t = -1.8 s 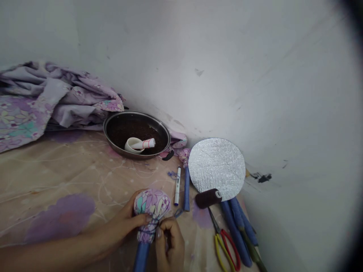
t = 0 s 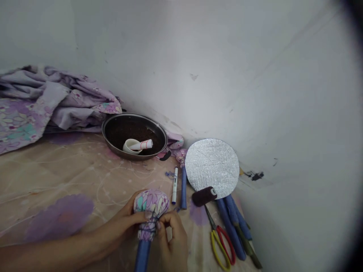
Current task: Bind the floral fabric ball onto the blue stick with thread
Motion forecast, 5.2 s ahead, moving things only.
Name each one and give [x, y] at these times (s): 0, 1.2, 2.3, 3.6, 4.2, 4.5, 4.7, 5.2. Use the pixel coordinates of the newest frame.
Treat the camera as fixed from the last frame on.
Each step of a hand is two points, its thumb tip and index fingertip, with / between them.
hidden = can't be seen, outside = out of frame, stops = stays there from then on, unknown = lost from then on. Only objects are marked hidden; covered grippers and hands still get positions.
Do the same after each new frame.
needle with dark thread: [158, 220] [156, 223] [150, 216] [154, 213] [155, 212] [154, 209] [153, 210] [154, 205]
right hand: [161, 220]/[154, 231] [160, 221]/[152, 233] [159, 220]/[146, 225] [163, 215]/[151, 218] [165, 214]/[153, 218] [163, 212]/[151, 215] [161, 212]/[151, 216] [162, 212]/[150, 210]

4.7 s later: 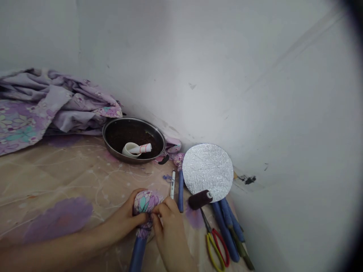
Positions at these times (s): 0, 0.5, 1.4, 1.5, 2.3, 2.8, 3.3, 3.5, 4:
needle with dark thread: [151, 213] [152, 209] hidden hidden [160, 209] [155, 217] [155, 212] [151, 208] [151, 208]
right hand: [159, 215]/[149, 219] [159, 215]/[148, 213] [157, 217]/[148, 216] [156, 218]/[147, 216] [164, 213]/[156, 215] [159, 216]/[152, 227] [161, 214]/[151, 217] stops

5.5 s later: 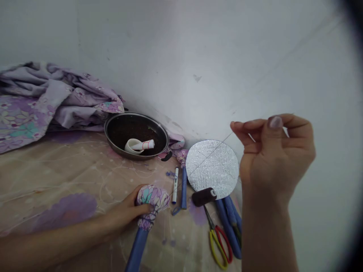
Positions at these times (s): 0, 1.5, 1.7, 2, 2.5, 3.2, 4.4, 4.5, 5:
floral fabric ball on blue stick: [149, 213] [145, 206] [146, 208] [147, 210] [146, 211] [146, 211] [144, 207] stops
needle with dark thread: [205, 159] hidden [184, 218] [166, 204] [155, 207] [155, 207] [156, 209] stops
left hand: [152, 210]/[154, 190] [142, 201]/[150, 197] [141, 205]/[150, 201] [143, 207]/[153, 199] [143, 207]/[151, 201] [141, 211]/[151, 198] [144, 206]/[153, 198] [145, 207]/[152, 197] [143, 206]/[152, 194]

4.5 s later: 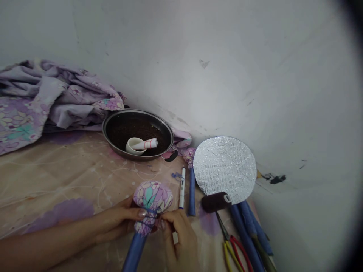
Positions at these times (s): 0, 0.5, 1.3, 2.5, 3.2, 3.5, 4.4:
needle with dark thread: [159, 217] [158, 219] [157, 218] [158, 219] [157, 221] stops
left hand: [147, 215]/[157, 202] [145, 213]/[156, 198] [147, 215]/[156, 200] [147, 218]/[157, 191] [152, 217]/[158, 189] [147, 216]/[155, 188] [149, 217]/[154, 199]
right hand: [166, 222]/[154, 225] [165, 225]/[152, 225] [163, 228]/[151, 225] [163, 223]/[155, 227] [162, 227]/[153, 226] stops

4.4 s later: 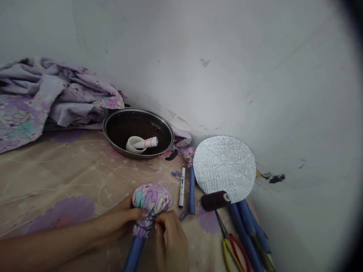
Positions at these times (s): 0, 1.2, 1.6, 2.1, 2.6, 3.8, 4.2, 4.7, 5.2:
needle with dark thread: [155, 221] [160, 219] [159, 219] [154, 216] [156, 213] [156, 210] [163, 204] [159, 214] [162, 211]
left hand: [149, 215]/[154, 198] [152, 219]/[155, 199] [153, 218]/[157, 197] [154, 221]/[159, 192] [154, 220]/[159, 191] [154, 221]/[159, 192] [155, 222]/[159, 194] [156, 220]/[159, 193] [155, 217]/[158, 191]
right hand: [160, 226]/[150, 228] [164, 222]/[155, 231] [165, 219]/[157, 229] [162, 218]/[150, 225] [166, 215]/[153, 222] [164, 213]/[152, 218] [172, 204]/[163, 215] [169, 215]/[153, 218] [173, 213]/[159, 218]

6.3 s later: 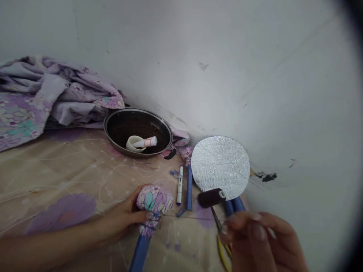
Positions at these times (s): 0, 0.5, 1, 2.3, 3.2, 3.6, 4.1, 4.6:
needle with dark thread: hidden hidden [175, 230] [156, 215] [157, 213] stops
left hand: [150, 216]/[156, 189] [151, 213]/[153, 188] [153, 209]/[153, 194] [151, 211]/[152, 190] [154, 210]/[155, 191] [153, 209]/[153, 189] [154, 209]/[154, 187] [154, 212]/[155, 187]

